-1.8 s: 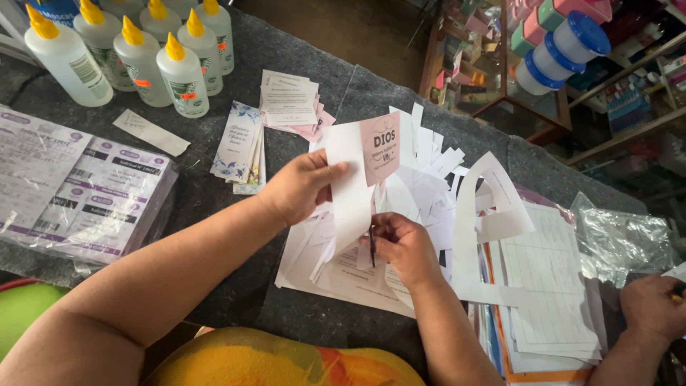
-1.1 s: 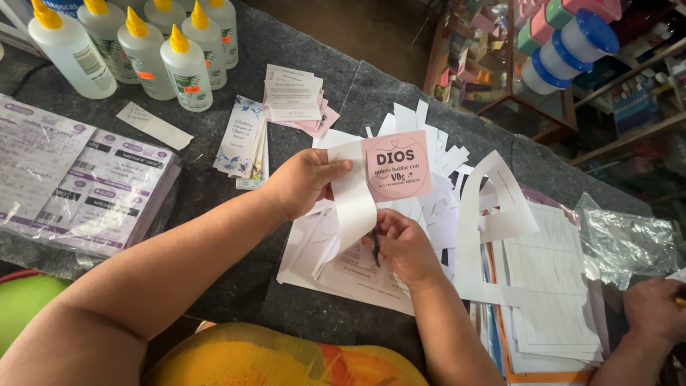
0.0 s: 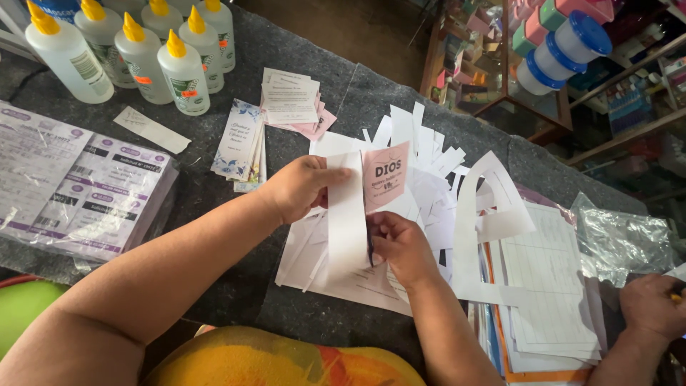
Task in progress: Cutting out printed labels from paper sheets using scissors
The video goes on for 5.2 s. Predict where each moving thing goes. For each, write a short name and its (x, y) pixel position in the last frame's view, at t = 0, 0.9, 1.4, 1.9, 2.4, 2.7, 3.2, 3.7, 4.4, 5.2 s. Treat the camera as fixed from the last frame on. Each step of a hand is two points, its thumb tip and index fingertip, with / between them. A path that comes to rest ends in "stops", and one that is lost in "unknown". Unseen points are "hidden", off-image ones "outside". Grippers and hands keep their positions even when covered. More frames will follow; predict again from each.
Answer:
black-handled scissors: (368, 231) (394, 219) (452, 184) (437, 191) (430, 194) (425, 192) (449, 185) (442, 184) (423, 185) (429, 185)
pink DIOS card: (386, 176) (377, 198) (377, 198) (377, 198) (378, 198) (377, 199) (403, 205) (337, 129) (315, 131) (315, 131)
pink DIOS card: hidden (357, 219) (357, 219) (357, 219) (357, 219) (357, 219) (357, 219) (357, 219) (367, 209) (390, 193)
long white paper strip: (346, 214) (322, 239) (310, 251) (309, 244) stops
short white paper scrap: hidden (356, 210) (356, 210) (356, 210) (356, 210) (356, 210) (356, 210) (356, 210) (373, 213) (398, 199)
left hand: (355, 173)/(347, 184) (321, 186)/(326, 179) (353, 206)/(351, 173) (369, 213)/(361, 177) (351, 173)/(339, 162) (343, 171)/(340, 170) (373, 179)/(374, 176) (301, 89)/(309, 95) (355, 222)/(346, 179) (387, 185)/(384, 180)
right hand: (358, 240)/(365, 225) (384, 241)/(388, 224) (438, 205)/(429, 188) (421, 203)/(425, 190) (415, 201)/(426, 192) (411, 202)/(422, 193) (418, 204)/(444, 180) (421, 205)/(444, 182) (405, 206)/(427, 186) (404, 211)/(429, 186)

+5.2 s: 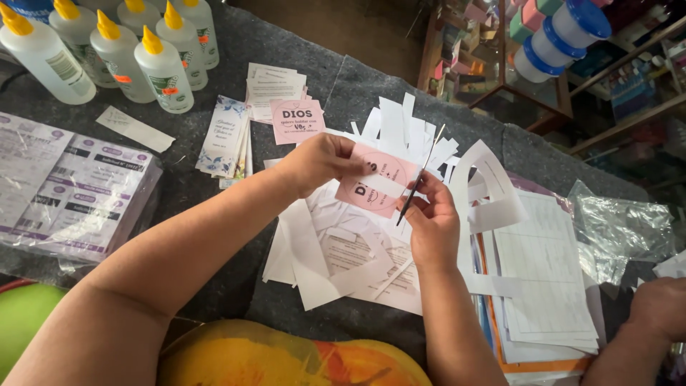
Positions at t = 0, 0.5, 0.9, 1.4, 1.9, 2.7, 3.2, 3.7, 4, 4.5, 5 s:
black-handled scissors: (421, 174) (442, 175) (471, 181) (469, 176) (442, 172) (438, 172) (440, 171) (441, 170) (441, 171) (462, 176) (454, 178)
pink DIOS card: (376, 181) (379, 203) (405, 186) (403, 180) (364, 146) (308, 124) (311, 116) (292, 101) (272, 103) stops
long white paper strip: (303, 238) (303, 238) (303, 238) (303, 238) (303, 238) (303, 238) (303, 238) (303, 238) (303, 238) (300, 233) (333, 234)
short white paper scrap: (383, 186) (386, 209) (363, 219) hidden hidden hidden hidden hidden hidden hidden hidden
left hand: (377, 174)/(374, 170) (371, 198)/(374, 192) (362, 212)/(368, 203) (375, 180)/(374, 178) (340, 132)/(342, 128) (296, 153)/(303, 103) (282, 131)/(293, 115) (269, 94)/(294, 99) (291, 144)/(296, 127) (297, 214)/(292, 157) (352, 142)/(345, 124)
right hand: (397, 201)/(421, 174) (413, 197)/(442, 174) (446, 190)/(479, 176) (438, 192)/(469, 176) (414, 195)/(439, 175) (411, 195)/(435, 175) (415, 195)/(437, 175) (421, 194)/(437, 175) (416, 194)/(438, 175) (438, 189)/(462, 173) (432, 191)/(452, 176)

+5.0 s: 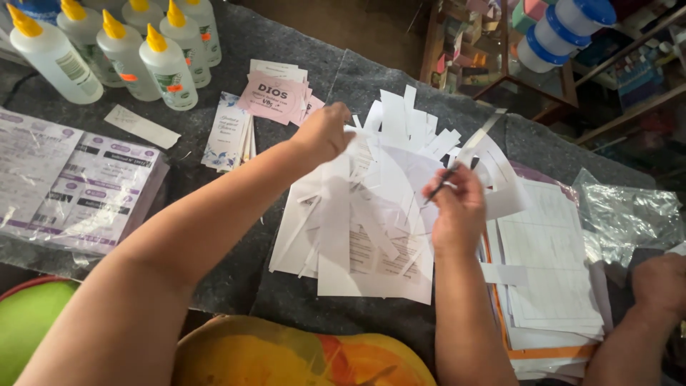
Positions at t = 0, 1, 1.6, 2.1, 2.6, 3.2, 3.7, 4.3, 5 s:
black-handled scissors: (456, 165) (422, 170) (421, 171) (422, 171) (465, 163) (494, 168) (509, 181) (481, 173) (471, 171)
printed sheet of six labels: (381, 228) (381, 228) (381, 228) (389, 219) (396, 161) (463, 64) (435, 117) (399, 185) (416, 146)
left hand: (353, 134)/(346, 117) (361, 127)/(352, 123) (355, 122)/(351, 121) (377, 128)/(367, 114) (396, 101)/(390, 105) outside/(343, 27) (335, 52)/(348, 32) (357, 136)/(359, 124) (370, 99)/(388, 83)
right hand: (433, 179)/(453, 164) (406, 183)/(421, 168) (404, 186)/(419, 169) (405, 186)/(419, 169) (442, 175)/(462, 163) (473, 176)/(491, 164) (477, 180)/(505, 161) (443, 183)/(469, 166) (434, 187)/(459, 179)

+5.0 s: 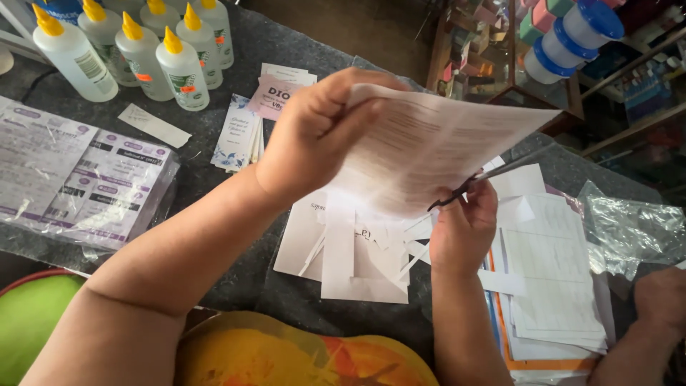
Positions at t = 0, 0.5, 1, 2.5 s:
black-handled scissors: (477, 179) (480, 177) (482, 177) (456, 173)
printed sheet of six labels: (429, 150) (406, 141) (385, 138) (363, 157)
left hand: (382, 105)/(399, 90) (374, 163)/(365, 148) (365, 157)/(362, 145) (305, 107)/(312, 89)
right hand: (439, 194)/(464, 187) (439, 190)/(469, 177) (446, 190)/(479, 170) (426, 197)/(451, 176)

